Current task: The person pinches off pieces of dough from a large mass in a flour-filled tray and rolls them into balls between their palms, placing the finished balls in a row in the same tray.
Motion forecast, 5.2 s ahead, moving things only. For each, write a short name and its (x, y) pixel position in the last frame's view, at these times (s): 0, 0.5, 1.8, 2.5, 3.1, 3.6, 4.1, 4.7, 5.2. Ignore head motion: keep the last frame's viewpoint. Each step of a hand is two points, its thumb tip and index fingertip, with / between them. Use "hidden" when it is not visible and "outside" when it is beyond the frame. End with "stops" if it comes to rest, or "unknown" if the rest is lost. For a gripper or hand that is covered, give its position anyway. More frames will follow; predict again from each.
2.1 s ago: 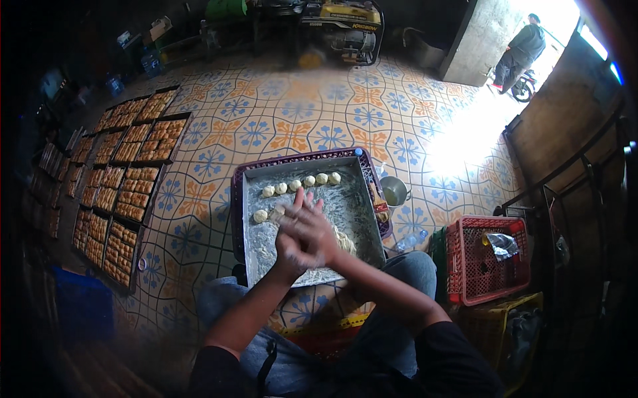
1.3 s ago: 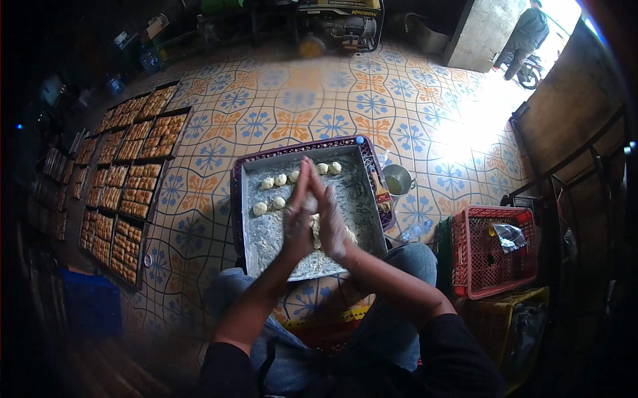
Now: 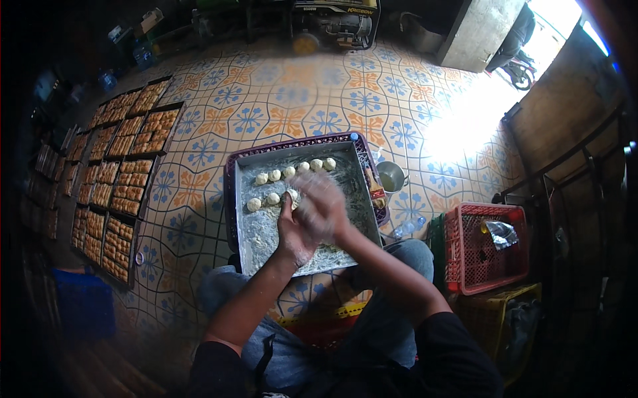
left hand: (280, 196)/(316, 183) (294, 199)/(304, 174) (276, 188)/(309, 185) (281, 190)/(311, 185) (294, 193)/(328, 186) (257, 193)/(312, 184) (254, 187)/(307, 170) (261, 180)/(311, 171) (246, 184)/(286, 159)
right hand: (290, 217)/(285, 194) (289, 215)/(279, 193) (286, 217)/(276, 197) (294, 215)/(285, 193) (291, 243)/(282, 218) (292, 222)/(290, 192) (286, 202)/(302, 185) (287, 206)/(286, 189) (277, 223)/(275, 200)

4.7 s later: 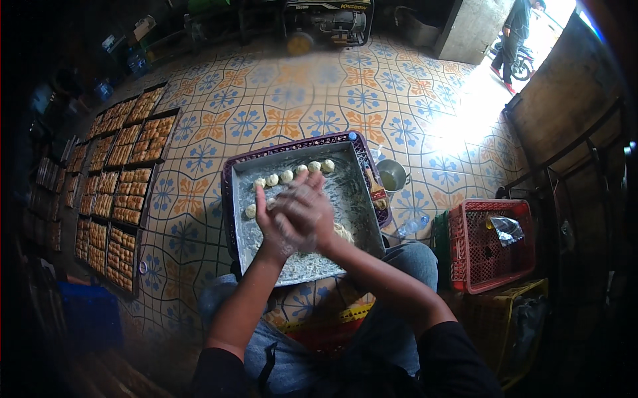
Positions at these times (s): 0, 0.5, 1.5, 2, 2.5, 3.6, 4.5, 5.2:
left hand: (257, 187)/(310, 176) (242, 191)/(283, 163) (283, 200)/(306, 192) (280, 201)/(308, 187) (272, 206)/(312, 189) (258, 199)/(311, 190) (263, 197)/(313, 186) (324, 213)/(329, 191)
right hand: (285, 214)/(284, 196) (276, 231)/(272, 208) (292, 216)/(283, 201) (277, 239)/(263, 212) (284, 228)/(273, 207) (289, 213)/(284, 196) (285, 239)/(276, 215) (320, 197)/(290, 194)

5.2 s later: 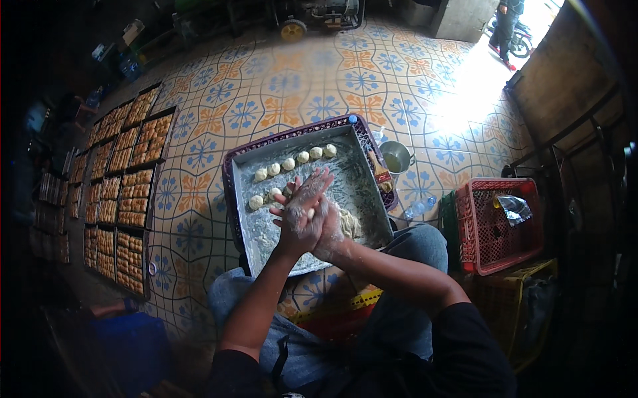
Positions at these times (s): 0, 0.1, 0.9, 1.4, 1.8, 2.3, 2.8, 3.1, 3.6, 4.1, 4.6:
small dough ball: (310, 213) (310, 208) (309, 185) stops
small piece of dough: hidden hidden hidden hidden hidden hidden hidden (330, 202) (329, 188) (305, 214) (308, 220)
left hand: (323, 203)/(327, 179) (324, 201)/(330, 183) (361, 254)/(365, 231) (360, 261)/(364, 240) (368, 270)/(373, 250) (310, 217)/(310, 195) (300, 203)/(296, 185) (310, 200)/(311, 186) (308, 190)/(326, 206) (287, 188)/(316, 185) (323, 210)/(317, 180)
right hand: (318, 186)/(288, 186) (319, 189)/(294, 189) (315, 181)/(310, 164) (313, 189)/(309, 176) (319, 222)/(318, 209) (328, 217)/(328, 214) (332, 213)/(327, 204) (334, 212)/(324, 199) (327, 203)/(325, 180) (309, 230)/(283, 180) (331, 165)/(307, 161)

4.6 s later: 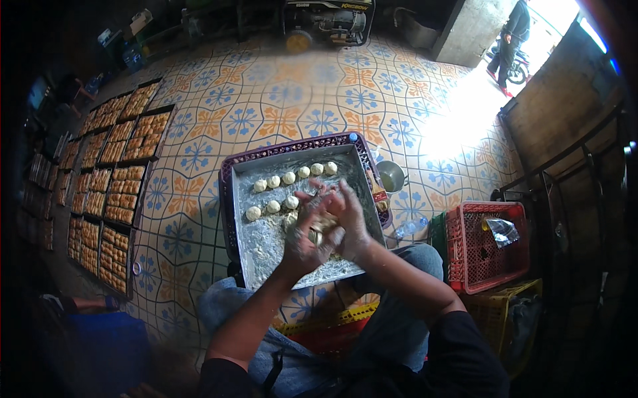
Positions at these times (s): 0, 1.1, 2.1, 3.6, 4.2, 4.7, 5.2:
left hand: (332, 227)/(328, 197) (270, 214)/(294, 180) (277, 209)/(317, 199) (296, 118)/(291, 111) (287, 120)/(287, 113) (296, 120)/(302, 122) (281, 112)/(285, 110)
right hand: (342, 183)/(316, 177) (289, 268)/(275, 218) (292, 243)/(281, 215) (297, 117)/(290, 115) (293, 121)/(284, 119) (298, 126)/(293, 126) (283, 117)/(280, 117)

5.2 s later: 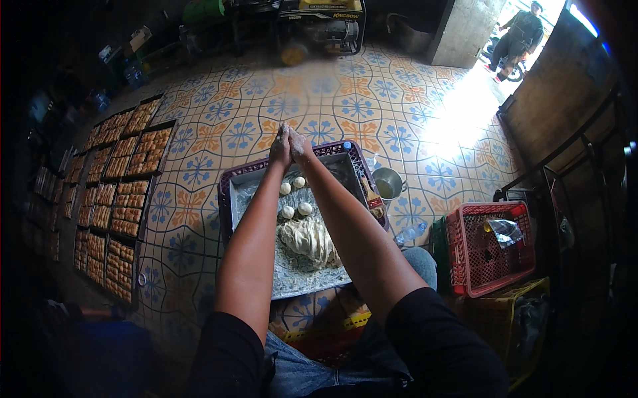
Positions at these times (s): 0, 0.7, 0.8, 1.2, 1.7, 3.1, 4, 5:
left hand: (283, 127)/(288, 125) (298, 135)/(303, 134) (291, 136)/(298, 135) (269, 177)/(292, 171) (275, 201)/(317, 197) (310, 191)/(310, 166) (276, 187)/(312, 176) (305, 169)/(312, 165)
right hand: (286, 131)/(284, 132) (296, 138)/(298, 141) (290, 139)/(292, 143) (282, 197)/(281, 183) (301, 209)/(293, 198) (310, 194)/(293, 191) (289, 201)/(283, 178) (305, 178)/(308, 169)

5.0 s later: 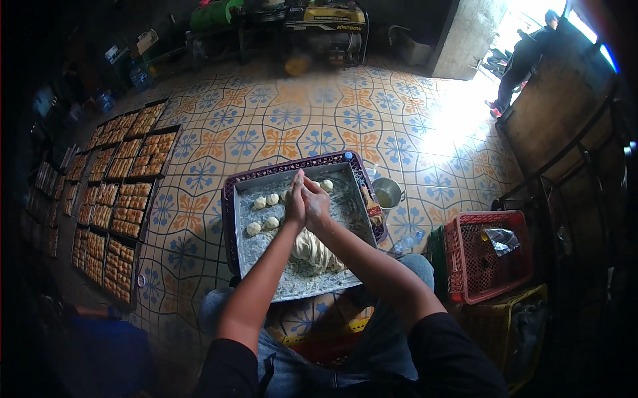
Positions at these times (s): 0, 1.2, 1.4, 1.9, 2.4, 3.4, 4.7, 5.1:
left hand: (302, 178)/(308, 173) (278, 125)/(296, 126) (273, 129)/(290, 131) (284, 134)/(297, 134) (285, 135)/(294, 135) (278, 138)/(296, 139) (338, 234)/(331, 202) (342, 235)/(328, 211)
right hand: (302, 186)/(304, 177) (286, 141)/(292, 127) (282, 146)/(290, 129) (297, 139)/(295, 140) (292, 151)/(302, 134) (290, 139)/(288, 134) (335, 207)/(303, 200) (321, 215)/(297, 207)

